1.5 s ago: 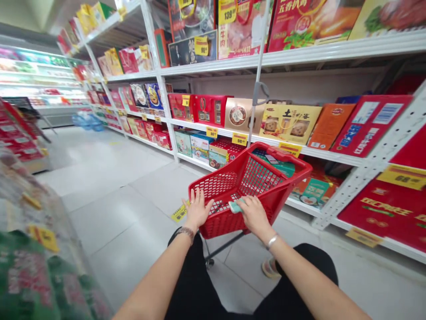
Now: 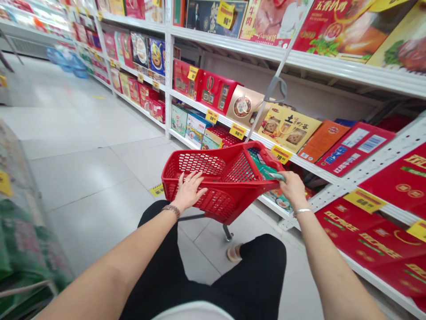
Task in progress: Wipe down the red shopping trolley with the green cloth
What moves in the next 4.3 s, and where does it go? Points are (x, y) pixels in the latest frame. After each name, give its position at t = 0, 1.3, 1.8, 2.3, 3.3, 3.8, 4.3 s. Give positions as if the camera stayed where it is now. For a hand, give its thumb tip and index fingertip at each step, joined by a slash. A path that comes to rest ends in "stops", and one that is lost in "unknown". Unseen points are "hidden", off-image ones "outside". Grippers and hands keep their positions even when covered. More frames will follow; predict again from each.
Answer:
red shopping trolley: (220, 187) (203, 184) (206, 188) (214, 186) (209, 173) (206, 172) (206, 166)
green cloth: (276, 177) (250, 189) (269, 202) (264, 175) (219, 177) (249, 174) (219, 188)
left hand: (205, 188)/(205, 179) (200, 195)/(196, 176) (231, 233)/(233, 195) (209, 223)/(225, 193) (206, 195)/(197, 166) (194, 172)/(195, 159) (179, 156)/(182, 145)
right hand: (281, 179)/(276, 174) (251, 190)/(249, 191) (264, 209)/(256, 197) (267, 174)/(262, 174) (222, 190)/(217, 179) (248, 176)/(246, 177) (219, 195)/(215, 189)

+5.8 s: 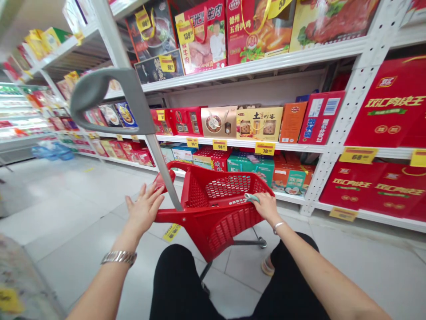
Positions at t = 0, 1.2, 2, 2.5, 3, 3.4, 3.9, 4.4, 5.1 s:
red shopping trolley: (212, 209) (199, 207) (198, 212) (198, 212) (214, 212) (220, 212) (226, 213) (223, 211) (220, 210)
green cloth: (252, 198) (250, 220) (232, 234) (232, 237) (247, 230) (269, 215) (255, 218) (249, 230) (238, 200)
left hand: (159, 195)/(165, 188) (185, 211)/(181, 200) (173, 210)/(175, 199) (200, 233)/(178, 222) (210, 241)/(195, 217) (205, 237)/(196, 211) (207, 234)/(201, 209) (195, 227)/(198, 204) (193, 229)/(178, 217)
right hand: (252, 200)/(250, 200) (252, 216)/(245, 214) (235, 241)/(228, 240) (234, 248)/(226, 244) (254, 235)/(242, 229) (269, 207)/(268, 199) (252, 227)/(252, 212) (248, 237)/(246, 215) (240, 203)/(237, 201)

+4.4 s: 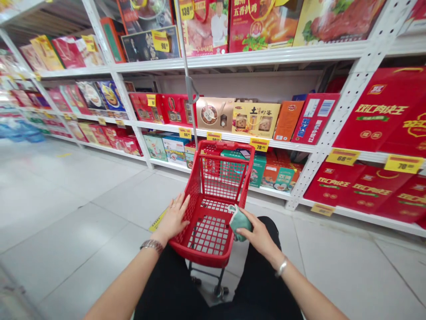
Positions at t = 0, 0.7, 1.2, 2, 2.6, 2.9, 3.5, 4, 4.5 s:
red shopping trolley: (214, 204) (211, 203) (211, 196) (208, 197) (207, 194) (206, 195) (207, 189) (209, 195) (210, 200)
green cloth: (240, 223) (230, 194) (208, 216) (252, 165) (238, 192) (246, 197) (258, 158) (245, 145) (254, 155)
left hand: (184, 219)/(189, 197) (182, 221)/(167, 209) (175, 213)/(166, 196) (169, 201)/(165, 187) (179, 200)/(175, 192) (171, 197)/(178, 193) (176, 193)/(184, 195) (176, 199)/(183, 200) (175, 205)/(178, 204)
right hand: (238, 229)/(237, 209) (232, 197)/(229, 195) (208, 222)/(209, 219) (251, 165)/(251, 166) (239, 195)/(235, 190) (248, 202)/(241, 198) (256, 161)/(253, 160) (242, 147)/(242, 143) (252, 158)/(250, 155)

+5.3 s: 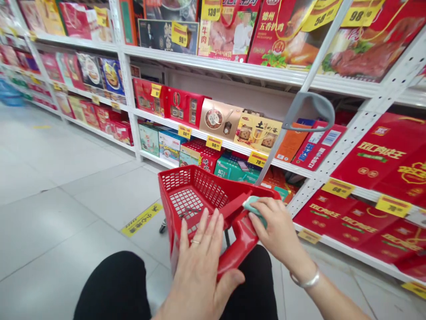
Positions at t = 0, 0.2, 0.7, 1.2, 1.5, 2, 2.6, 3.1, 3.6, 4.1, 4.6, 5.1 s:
red shopping trolley: (210, 213) (212, 211) (206, 211) (208, 209) (199, 209) (197, 216) (191, 215) (177, 220) (159, 228) (185, 227) (199, 229) (205, 216)
green cloth: (254, 207) (219, 229) (265, 204) (169, 234) (202, 219) (259, 196) (247, 194) (224, 226) (248, 231) (202, 226) (218, 217) (203, 213)
left hand: (237, 272)/(222, 219) (194, 244)/(189, 209) (164, 219)/(169, 204) (160, 216)/(166, 203) (160, 220)/(167, 205) (174, 219)/(181, 205) (169, 227)/(179, 210) (112, 217)/(115, 194) (201, 272)/(189, 224) (173, 276)/(149, 228) (162, 253)/(151, 211) (150, 192)/(155, 179)
right hand: (252, 213)/(247, 208) (224, 245)/(215, 236) (266, 207)/(259, 207) (171, 241)/(169, 238) (206, 232)/(199, 227) (260, 198)/(256, 196) (248, 195)/(244, 195) (224, 227)/(219, 223) (247, 221)/(242, 219) (204, 228)/(201, 227) (218, 218)/(217, 219) (207, 215)/(204, 216)

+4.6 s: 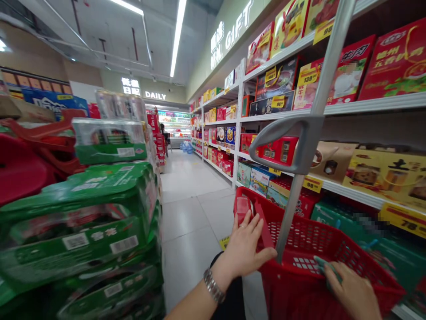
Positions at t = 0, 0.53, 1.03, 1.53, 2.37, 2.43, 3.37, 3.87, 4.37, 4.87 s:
red shopping trolley: (303, 262) (309, 252) (301, 249) (301, 240) (283, 233) (282, 233) (286, 231) (288, 234) (291, 240) (288, 242)
green cloth: (326, 268) (306, 248) (333, 264) (348, 269) (312, 314) outside (312, 305) (309, 293) (331, 301) (345, 258)
left hand: (277, 253)/(266, 219) (261, 207)/(262, 199) (260, 206)/(261, 201) (255, 194)/(247, 186) (276, 238)/(272, 226) (274, 237)/(273, 228) (283, 241)/(276, 227) (270, 247)/(265, 230) (274, 263)/(271, 240) (269, 271)/(265, 247)
right hand: (325, 268)/(323, 270) (311, 252)/(307, 252) (335, 276)/(330, 258) (349, 280)/(348, 272) outside/(306, 310) outside (306, 312)/(305, 281) (318, 309)/(301, 288) (330, 294)/(320, 274) (354, 252)/(354, 241)

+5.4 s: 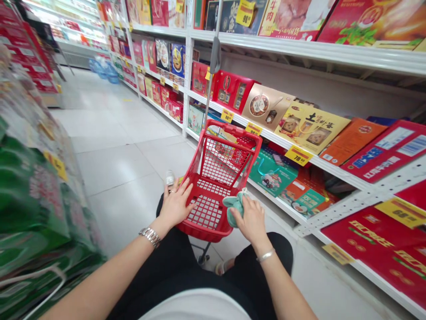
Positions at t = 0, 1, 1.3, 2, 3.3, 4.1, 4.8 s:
red shopping trolley: (214, 182) (221, 176) (223, 177) (231, 180) (214, 185) (215, 178) (231, 177)
green cloth: (234, 207) (235, 199) (230, 212) (218, 206) (235, 191) (267, 185) (277, 190)
left hand: (193, 203)/(193, 186) (201, 196)/(203, 182) (202, 197)/(206, 176) (211, 192)/(207, 181) (177, 182)/(180, 176) (182, 167)/(183, 163) (229, 176)/(233, 177)
right hand: (233, 208)/(239, 195) (237, 198)/(232, 197) (233, 213)/(227, 213) (221, 211)/(215, 203) (238, 200)/(234, 191) (269, 188)/(265, 186) (280, 195)/(275, 191)

